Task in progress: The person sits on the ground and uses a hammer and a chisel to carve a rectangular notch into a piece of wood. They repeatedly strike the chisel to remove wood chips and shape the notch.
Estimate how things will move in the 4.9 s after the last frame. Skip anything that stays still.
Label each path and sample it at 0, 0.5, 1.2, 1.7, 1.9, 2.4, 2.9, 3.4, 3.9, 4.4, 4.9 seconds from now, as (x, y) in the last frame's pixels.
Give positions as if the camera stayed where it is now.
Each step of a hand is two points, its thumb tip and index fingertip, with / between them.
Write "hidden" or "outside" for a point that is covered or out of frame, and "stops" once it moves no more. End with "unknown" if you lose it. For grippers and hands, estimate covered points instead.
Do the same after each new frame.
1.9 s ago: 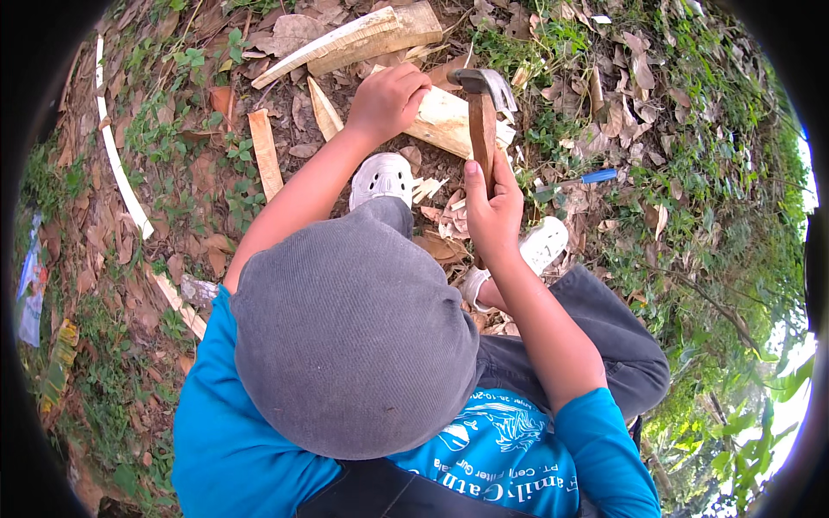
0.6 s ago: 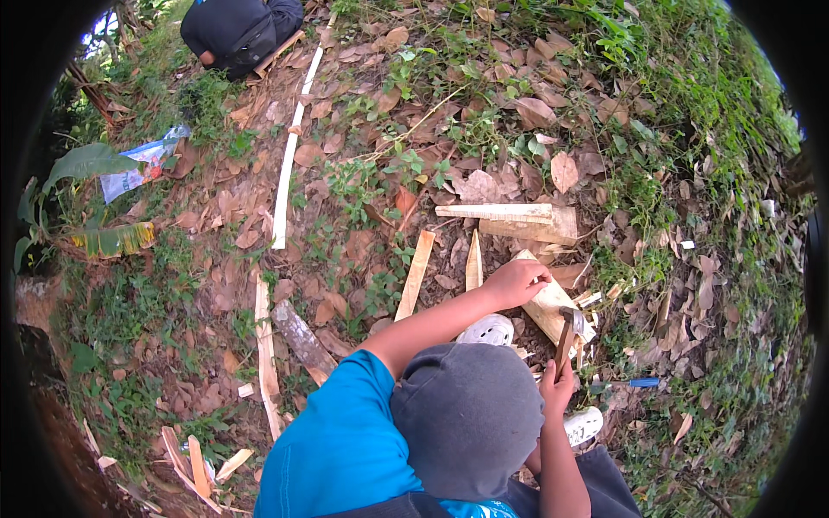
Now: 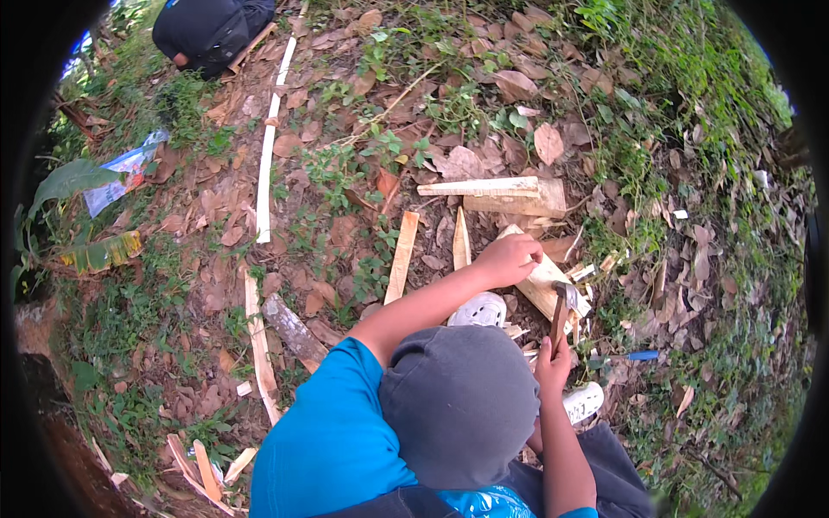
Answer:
claw hammer with wooden handle: (560, 315) (557, 316) (556, 316) (556, 315) (556, 315) (574, 298) (579, 294) (564, 315) (565, 316) (569, 306) (574, 286)
left hand: (534, 265)/(535, 260) (531, 262)/(538, 245) (545, 255)/(544, 245) (547, 256)/(547, 248) (547, 260)/(548, 250) (545, 259)/(545, 248) (543, 260)/(543, 252) (532, 266)/(541, 265) (547, 258)/(548, 252) stops
right hand: (546, 340)/(553, 328) (543, 339)/(554, 326) (542, 340)/(552, 327) (542, 339)/(554, 325) (542, 339)/(553, 325) (556, 326)/(565, 311) (561, 320)/(572, 305) (551, 339)/(558, 328) (551, 339)/(557, 327) (554, 332)/(559, 321) (557, 313)/(565, 301)

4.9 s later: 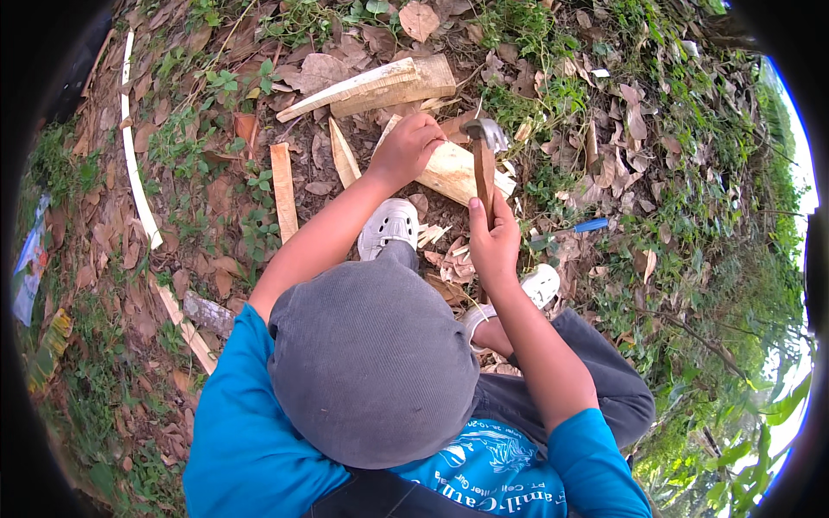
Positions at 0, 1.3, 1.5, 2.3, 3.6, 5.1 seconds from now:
claw hammer with wooden handle: (484, 166) (497, 171) (489, 176) (481, 176) (458, 181) (484, 174)
left hand: (440, 144)/(439, 139) (439, 145)/(437, 140) (438, 143)/(438, 138) (438, 142)/(437, 138) (412, 133)/(416, 122) (422, 177)/(403, 105)
right hand: (472, 201)/(479, 185) (482, 206)/(486, 188) (474, 210)/(482, 191) (468, 210)/(480, 189) (453, 217)/(465, 195) (475, 212)/(482, 186)

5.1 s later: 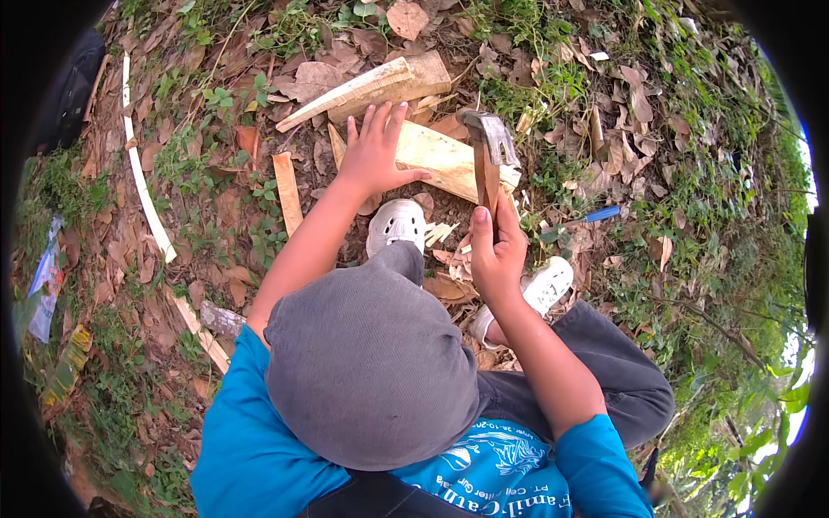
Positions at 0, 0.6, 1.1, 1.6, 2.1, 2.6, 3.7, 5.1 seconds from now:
claw hammer with wooden handle: (487, 168) (486, 169) (488, 169) (488, 166) (476, 166) (490, 172) (513, 186) (461, 203)
left hand: (428, 174)/(403, 104) (429, 153)/(423, 117) (443, 140)/(440, 135) (442, 140)/(439, 136) (442, 138)/(441, 134) (441, 142)/(440, 136) (414, 176)/(415, 112) (425, 191)/(418, 122)
right hand: (480, 208)/(487, 181) (479, 213)/(483, 187) (479, 213)/(484, 187) (478, 206)/(487, 179) (473, 200)/(480, 184) (480, 207)/(484, 188) (495, 222)/(494, 202) (456, 222)/(437, 227)

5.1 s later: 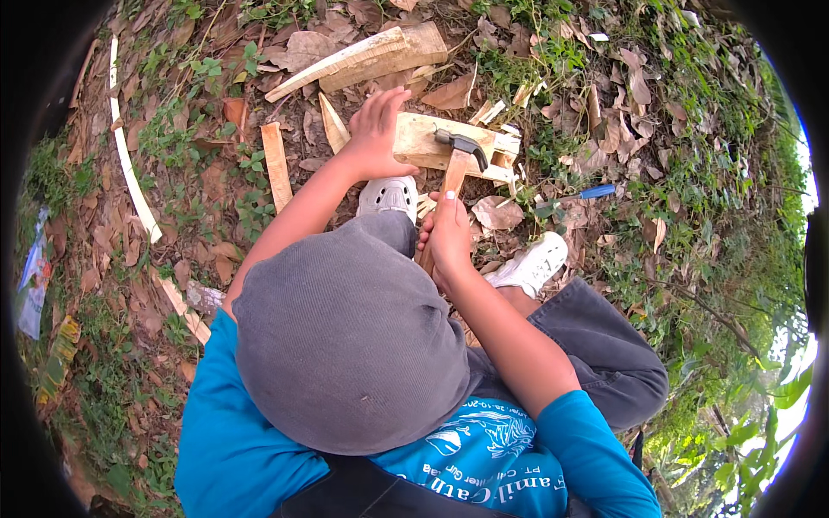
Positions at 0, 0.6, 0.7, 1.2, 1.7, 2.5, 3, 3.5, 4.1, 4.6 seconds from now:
claw hammer with wooden handle: (455, 175) (463, 175) (485, 184) (469, 165) (453, 171) (438, 159) (519, 149) (522, 143) (462, 162) (467, 149)
right hand: (449, 193)/(430, 199) (462, 197)/(446, 206) (475, 205)/(459, 212) (463, 194)/(459, 207) (450, 196)/(447, 209) (456, 200)/(452, 165) (499, 182)/(495, 170) (493, 182)/(494, 165) (462, 194)/(472, 173) (462, 192)/(475, 168)

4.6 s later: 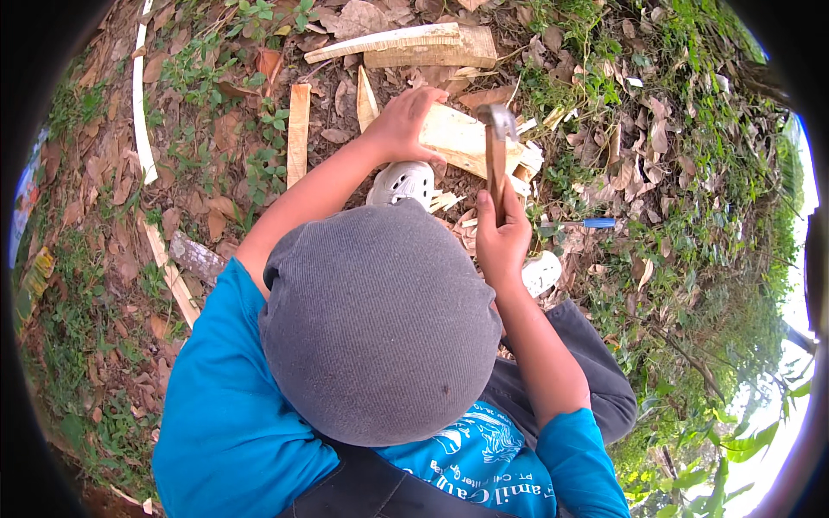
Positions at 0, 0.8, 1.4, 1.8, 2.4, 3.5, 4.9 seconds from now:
claw hammer with wooden handle: (496, 155) (546, 183) (502, 202) (509, 197) (530, 193) (536, 194) (456, 175)
right hand: (483, 195)/(498, 174) (513, 209)/(516, 195) (484, 227)/(483, 218) (496, 219)/(489, 216) (510, 206)/(504, 207) (510, 207)/(508, 203) (464, 214)/(472, 186)

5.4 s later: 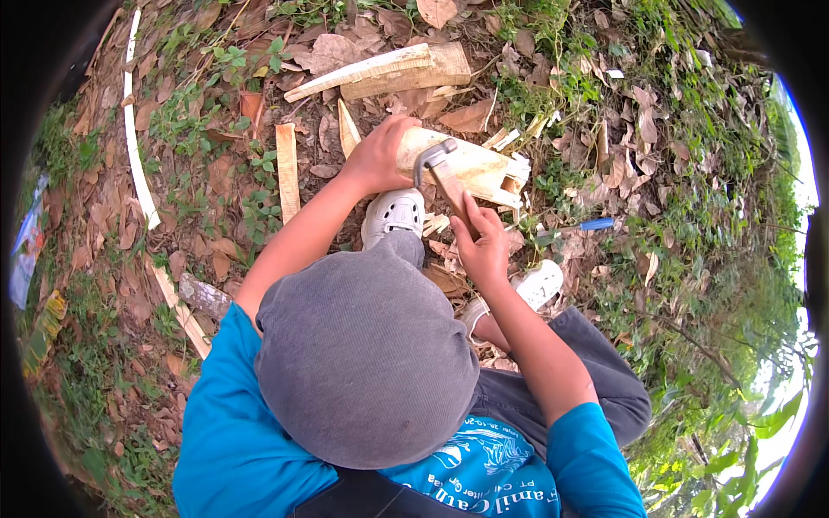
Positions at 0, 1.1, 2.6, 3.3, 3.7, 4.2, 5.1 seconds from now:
claw hammer with wooden handle: (449, 183) (514, 148) (490, 170) (488, 173) (499, 160) (516, 153) (503, 171)
right hand: (446, 229)/(452, 201) (503, 199)/(513, 164) (503, 186)/(492, 194) (507, 187)/(489, 181) (511, 170)/(496, 171) (509, 189)/(518, 169) (500, 209)/(506, 185)

